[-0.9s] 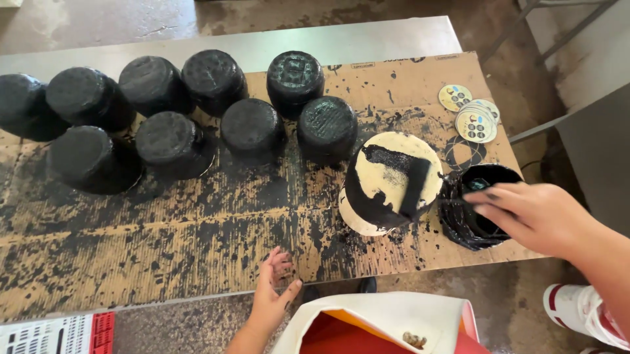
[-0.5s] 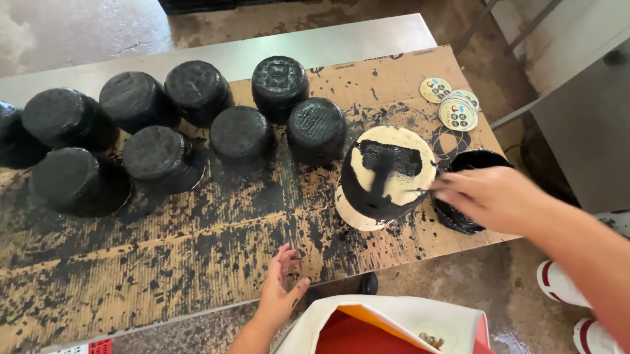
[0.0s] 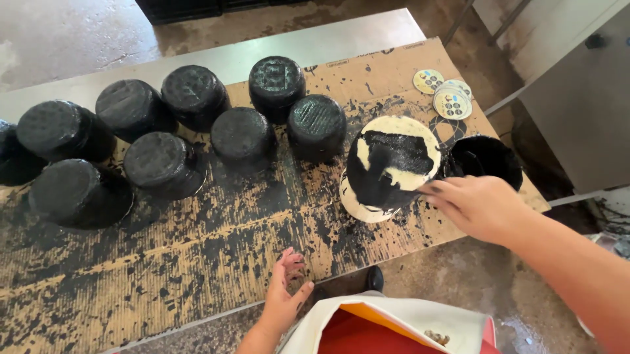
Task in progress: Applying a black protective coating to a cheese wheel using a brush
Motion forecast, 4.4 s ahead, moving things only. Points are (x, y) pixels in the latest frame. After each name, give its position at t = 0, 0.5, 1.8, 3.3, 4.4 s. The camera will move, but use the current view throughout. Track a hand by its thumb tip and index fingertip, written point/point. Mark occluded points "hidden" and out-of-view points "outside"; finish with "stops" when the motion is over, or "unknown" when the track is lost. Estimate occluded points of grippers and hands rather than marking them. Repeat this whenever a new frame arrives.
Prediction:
small black paint roller: (380, 179) (353, 166) (414, 201) (373, 142) (369, 158)
left hand: (309, 279)/(294, 251) (307, 282)/(297, 259) (327, 266)/(308, 239) (334, 277)/(304, 266) (334, 253)/(311, 239)
right hand: (436, 204)/(427, 193) (404, 211)/(395, 189) (474, 224)/(464, 214) (401, 113)/(401, 111) (411, 142)/(423, 131)

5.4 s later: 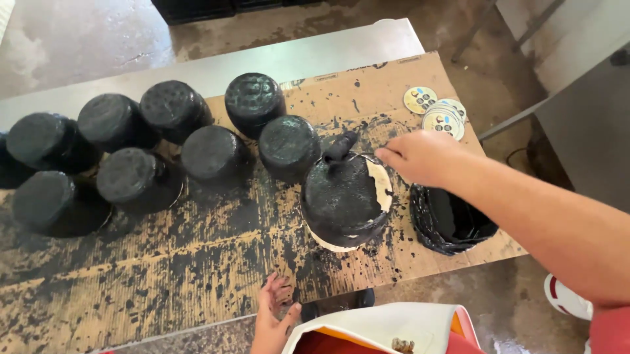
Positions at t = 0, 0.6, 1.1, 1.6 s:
small black paint roller: (344, 148) (363, 172) (384, 157) (367, 149)
right hand: (385, 157)/(396, 158) (399, 184)/(423, 188) (418, 174)/(430, 197) (401, 170)/(408, 186)

